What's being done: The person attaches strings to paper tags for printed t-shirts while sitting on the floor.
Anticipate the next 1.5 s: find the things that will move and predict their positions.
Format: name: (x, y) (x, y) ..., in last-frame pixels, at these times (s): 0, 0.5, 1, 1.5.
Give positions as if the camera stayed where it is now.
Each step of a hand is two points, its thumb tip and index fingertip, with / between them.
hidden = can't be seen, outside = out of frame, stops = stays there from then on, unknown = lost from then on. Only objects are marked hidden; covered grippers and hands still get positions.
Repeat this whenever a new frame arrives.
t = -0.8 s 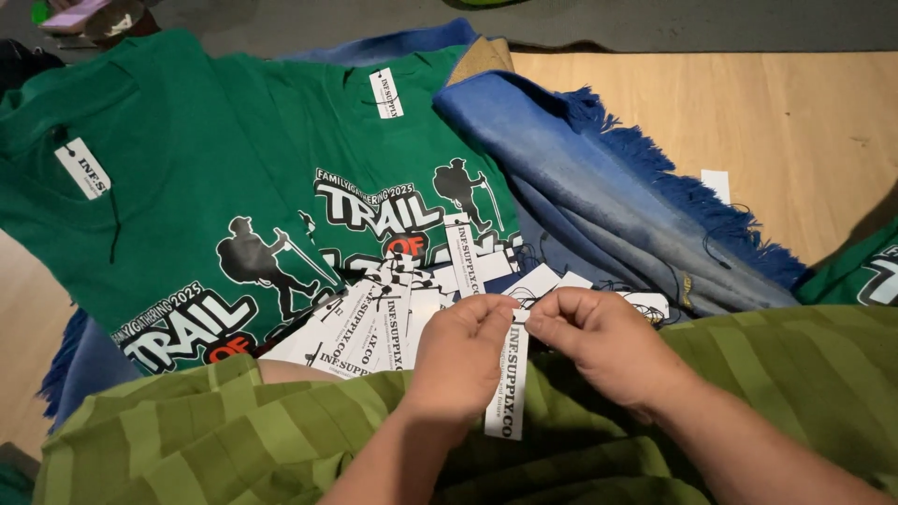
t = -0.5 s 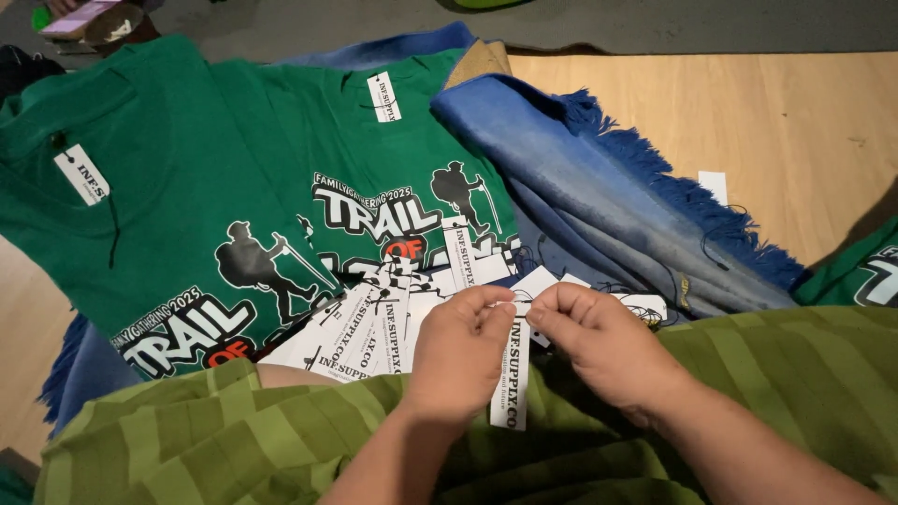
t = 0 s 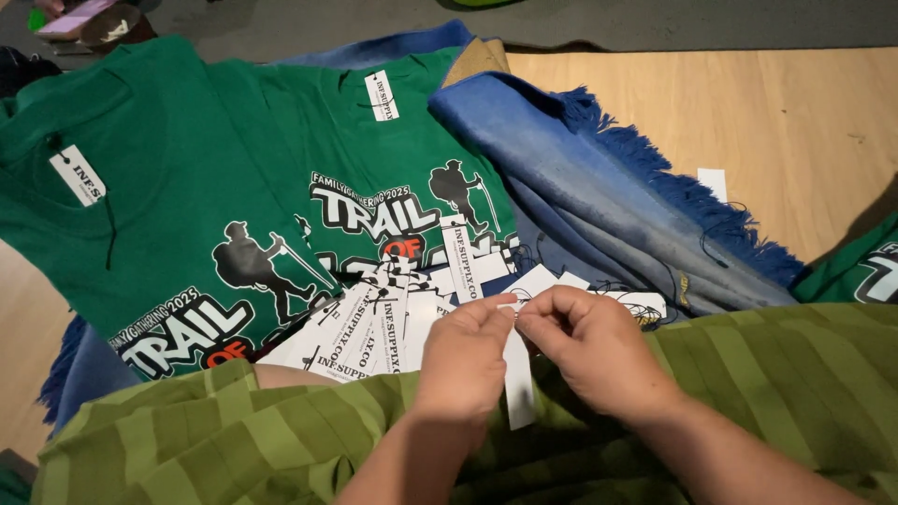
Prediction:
white paper tag: (518, 369) (506, 368) (507, 366) (505, 386)
left hand: (502, 317)/(519, 305) (499, 311)/(508, 295) (499, 306)/(518, 308) (534, 340)/(540, 341)
right hand: (527, 324)/(524, 335) (531, 319)/(527, 329) (525, 322)/(521, 334) (537, 306)/(530, 318)

